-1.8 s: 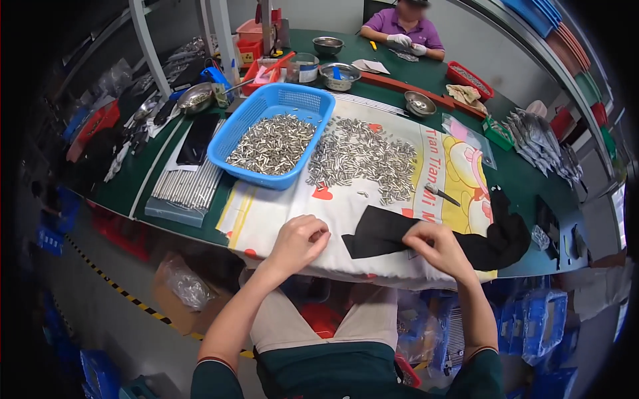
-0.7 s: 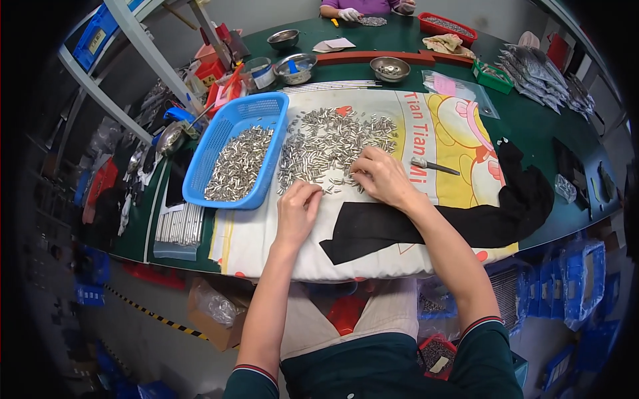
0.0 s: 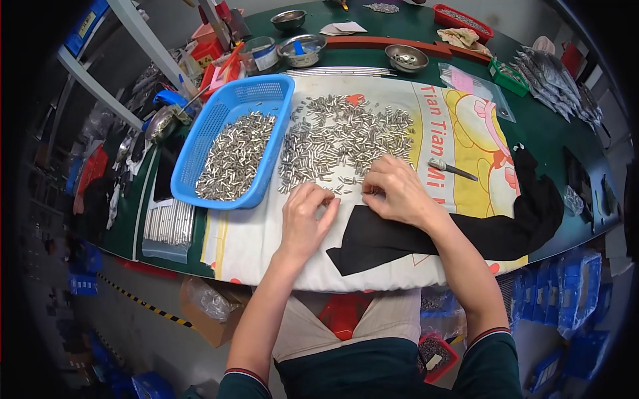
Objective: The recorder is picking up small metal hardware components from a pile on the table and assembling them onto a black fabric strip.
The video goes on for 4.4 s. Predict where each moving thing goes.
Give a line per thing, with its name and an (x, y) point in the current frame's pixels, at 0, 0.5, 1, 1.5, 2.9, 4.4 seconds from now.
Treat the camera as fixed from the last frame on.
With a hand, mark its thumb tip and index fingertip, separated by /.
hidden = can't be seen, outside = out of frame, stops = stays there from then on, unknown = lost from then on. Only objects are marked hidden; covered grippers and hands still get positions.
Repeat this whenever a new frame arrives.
dark pointed hand tool with taped handle: (451, 170) (474, 179) (458, 148) (384, 223) hidden hidden
left hand: (331, 203)/(329, 199) (351, 173)/(354, 172) (355, 234)/(353, 231) (352, 235)/(352, 232) (352, 236)/(352, 234) (358, 237)/(356, 232)
right hand: (369, 196)/(371, 191) (426, 159)/(428, 151) (454, 122)/(450, 124) (411, 162)/(412, 207) (408, 182)/(404, 226) (392, 174)/(406, 208)

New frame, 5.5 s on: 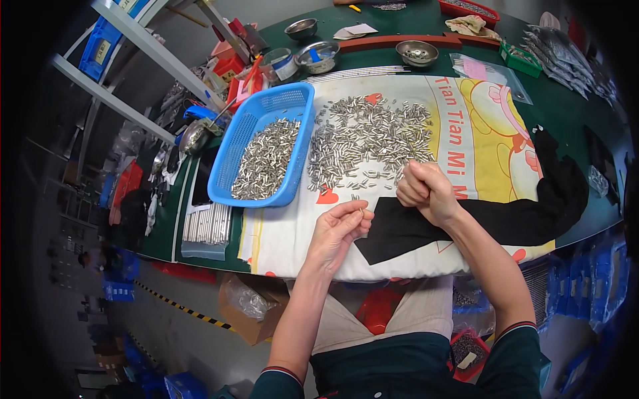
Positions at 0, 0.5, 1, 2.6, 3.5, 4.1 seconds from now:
small silver metal tube: hidden hidden (353, 198) hidden (383, 220) (385, 221)
left hand: (356, 214)/(360, 204) (346, 209)/(353, 204) (343, 204)/(343, 203) (360, 217)/(359, 214) (375, 222)/(373, 219) (375, 223)/(374, 220)

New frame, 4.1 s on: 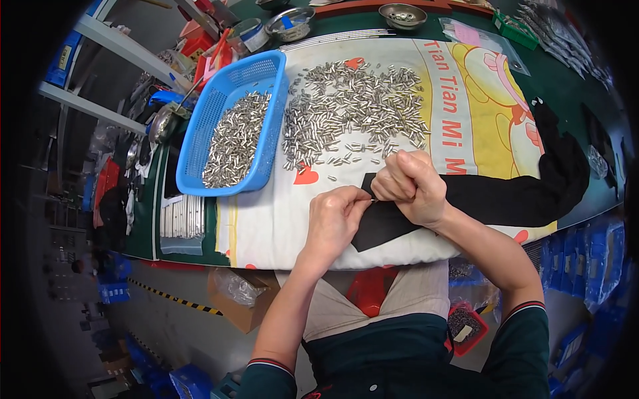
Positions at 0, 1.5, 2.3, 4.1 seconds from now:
small silver metal tube: (373, 200) (371, 200) (328, 191) hidden
small silver metal tube: (332, 178) (332, 178) hidden (376, 207)
left hand: (362, 203)/(361, 199) (363, 205)/(361, 203) (320, 190)/(327, 185) (365, 211)/(362, 208)

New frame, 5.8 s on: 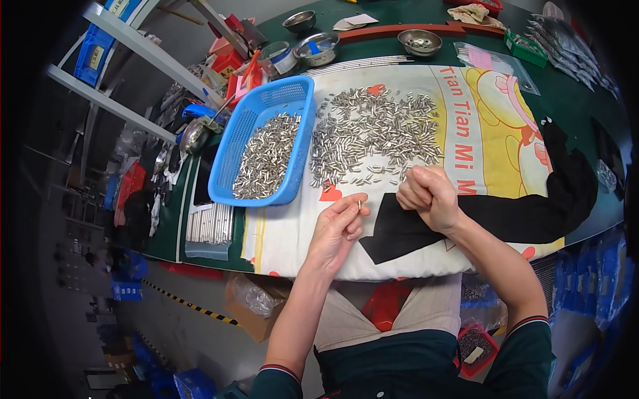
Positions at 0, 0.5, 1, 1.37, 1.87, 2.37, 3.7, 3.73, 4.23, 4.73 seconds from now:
left hand: (353, 206)/(362, 196) (345, 200)/(356, 200) (355, 191)/(353, 187) (373, 211)/(369, 209) (382, 223)/(380, 221) stops

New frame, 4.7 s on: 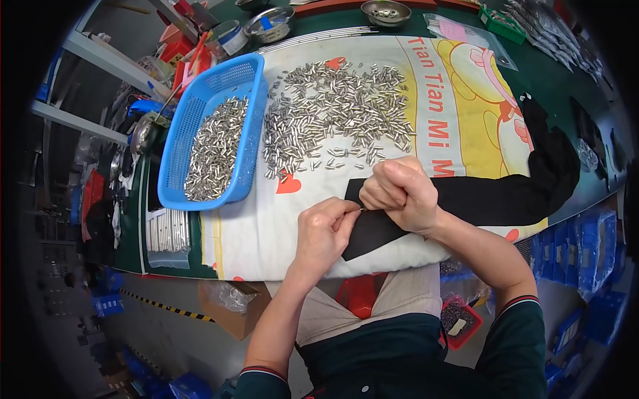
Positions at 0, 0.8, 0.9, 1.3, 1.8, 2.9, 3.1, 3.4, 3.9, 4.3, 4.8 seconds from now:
small silver metal tube: (361, 209) hidden hidden hidden (320, 195) hidden hidden hidden hidden hidden hidden
left hand: (352, 213)/(351, 210) (350, 215)/(348, 214) (350, 214)/(348, 214) (314, 201)/(316, 200) (312, 198)/(320, 186) (312, 173)/(306, 172) (341, 206)/(338, 202) (352, 220)/(349, 215) stops

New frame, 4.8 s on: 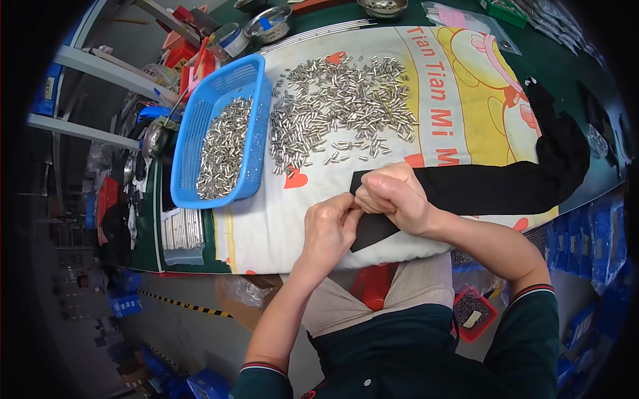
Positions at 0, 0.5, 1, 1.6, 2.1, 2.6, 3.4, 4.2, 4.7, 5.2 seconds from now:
small silver metal tube: (352, 201) (337, 194) (340, 192) hidden hidden hidden hidden hidden hidden hidden
small silver metal tube: hidden hidden hidden hidden hidden (364, 206) (365, 207) hidden hidden (329, 191)
left hand: (357, 211)/(354, 210) (328, 196)/(332, 196) (331, 191)/(342, 185) (317, 167)/(324, 161) (331, 183)/(324, 183) (355, 212)/(353, 208) (356, 210)/(354, 208) (363, 213)/(357, 209) (323, 191)/(328, 187) (319, 188)/(331, 181)
right hand: (369, 177)/(390, 205) (381, 155)/(402, 189) (380, 150)/(403, 184) unknown

